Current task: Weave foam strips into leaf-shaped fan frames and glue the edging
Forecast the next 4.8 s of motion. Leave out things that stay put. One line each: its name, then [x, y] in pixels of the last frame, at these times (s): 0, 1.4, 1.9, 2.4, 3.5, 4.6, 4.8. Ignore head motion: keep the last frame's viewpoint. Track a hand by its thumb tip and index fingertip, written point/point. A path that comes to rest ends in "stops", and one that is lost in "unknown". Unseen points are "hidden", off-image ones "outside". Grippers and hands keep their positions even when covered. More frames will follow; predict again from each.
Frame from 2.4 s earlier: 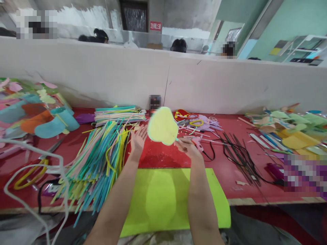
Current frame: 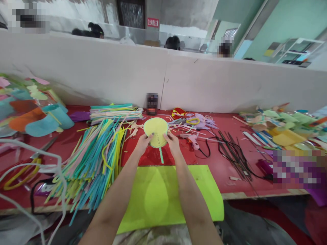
leaf-shaped woven fan with mint handle: [156, 133] [153, 132] [147, 129] [147, 130] [156, 146] [151, 143] [151, 143]
bent yellow pipe cleaner: [103, 152] [103, 152] [103, 152] [103, 152] [103, 152] [103, 152] [120, 129]
pink hot glue gun: [193, 140] [193, 140] [193, 140] [197, 133] [195, 134] stops
left hand: [154, 136]/[155, 134] [150, 133]/[150, 131] [146, 131]/[145, 128] [144, 132]/[143, 129] [149, 144]/[144, 135] [119, 135]/[118, 133] [119, 135]/[118, 134]
right hand: [164, 135]/[163, 135] [177, 131]/[175, 133] [195, 142]/[198, 145] [197, 137]/[198, 141] [162, 144]/[165, 146] [126, 130]/[124, 131] [131, 126]/[131, 128]

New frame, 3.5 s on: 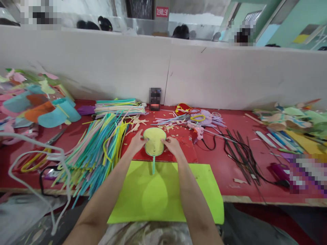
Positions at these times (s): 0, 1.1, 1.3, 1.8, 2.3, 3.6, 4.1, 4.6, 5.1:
bent yellow pipe cleaner: [105, 146] [105, 146] [121, 124] [172, 92] [177, 131] [166, 124] [161, 129] [159, 129] [162, 125]
left hand: [148, 140]/[144, 130] [119, 129]/[119, 127] [120, 129]/[119, 128] [118, 126]/[117, 126] [150, 139]/[153, 138] [145, 132]/[145, 135] [148, 132]/[149, 131] [152, 134]/[150, 131] [148, 130]/[148, 129]
right hand: [162, 140]/[164, 142] [126, 125]/[125, 126] [132, 120]/[132, 122] [172, 112]/[171, 118] [165, 134]/[162, 138] [168, 126]/[163, 121] [166, 132]/[159, 125] [161, 131]/[158, 123] [165, 127]/[162, 129]

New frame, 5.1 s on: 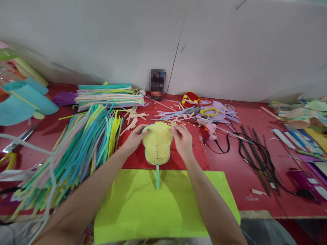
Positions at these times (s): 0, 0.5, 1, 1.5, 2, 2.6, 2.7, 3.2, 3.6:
leaf-shaped woven fan with mint handle: [157, 144] [147, 150] [152, 151] [156, 151] [156, 149] [156, 147] [156, 148] [155, 149] [152, 149]
bent yellow pipe cleaner: [170, 127] [163, 163] [181, 158] [178, 138] [170, 138] [173, 138] [178, 133] [162, 106] [162, 114]
right hand: [174, 129]/[169, 130] [155, 144]/[153, 148] [163, 138]/[161, 142] [175, 134]/[170, 133] [165, 136]/[163, 136] [167, 135]/[166, 135] [176, 129]/[175, 129] [175, 108]/[172, 104] [141, 107]/[142, 108]

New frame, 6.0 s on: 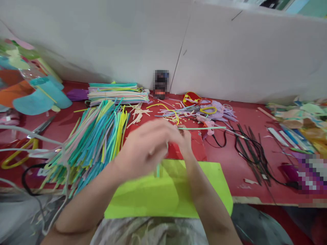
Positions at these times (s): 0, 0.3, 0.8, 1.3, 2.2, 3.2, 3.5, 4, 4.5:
leaf-shaped woven fan with mint handle: [162, 151] [158, 142] [158, 142] [159, 142] [160, 142] [156, 130] [159, 137] [163, 147] [159, 137]
mint green pipe cleaner: [197, 129] [193, 129] [189, 127] [190, 128] [194, 129] [172, 140] [164, 140] [162, 141] [156, 132]
left hand: [160, 154]/[167, 158] [149, 126]/[150, 126] [152, 129]/[151, 125] [154, 128]/[155, 126] [158, 128]/[157, 126] [147, 120]/[145, 119] [155, 125]/[152, 124] [162, 131]/[159, 129] [154, 123]/[151, 122]
right hand: [176, 126]/[174, 128] [171, 128]/[168, 130] [171, 129]/[167, 131] [173, 129]/[167, 132] [174, 129]/[172, 128] [169, 141]/[167, 139] [169, 133]/[168, 133] [166, 133]/[169, 135] [169, 136]/[159, 125]

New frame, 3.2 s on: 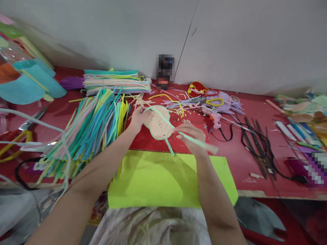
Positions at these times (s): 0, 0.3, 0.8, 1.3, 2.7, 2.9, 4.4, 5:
leaf-shaped woven fan with mint handle: [159, 122] [163, 130] [168, 140] [163, 130] [162, 126] hidden [163, 119] [162, 121]
mint green pipe cleaner: [179, 133] [170, 134] [166, 134] [161, 124] [177, 96] [198, 114] [215, 114] [183, 109]
left hand: [150, 111]/[148, 111] [159, 117]/[156, 115] [167, 123]/[164, 121] [158, 115]/[155, 114] [154, 112]/[153, 111] unknown
right hand: [177, 135]/[174, 132] [175, 126]/[174, 125] [171, 126]/[174, 128] [175, 129]/[165, 117] [189, 121]/[189, 110] [183, 122]/[180, 116] [197, 130]/[195, 132] [186, 132]/[178, 121]

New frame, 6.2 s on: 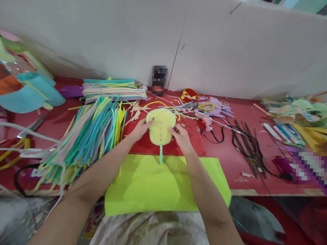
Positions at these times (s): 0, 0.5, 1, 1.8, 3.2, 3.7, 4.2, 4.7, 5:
teal pipe cleaner: hidden hidden [107, 126] [174, 118] hidden hidden hidden hidden hidden
light blue pipe cleaner: hidden hidden hidden hidden hidden hidden [101, 150] [170, 117] [172, 117]
left hand: [154, 120]/[156, 120] [111, 118]/[111, 117] [112, 109]/[112, 107] [153, 126]/[152, 128] [101, 118]/[100, 115] [112, 130]/[110, 131] [108, 125]/[105, 127] [146, 130]/[146, 129] [150, 130]/[149, 131]

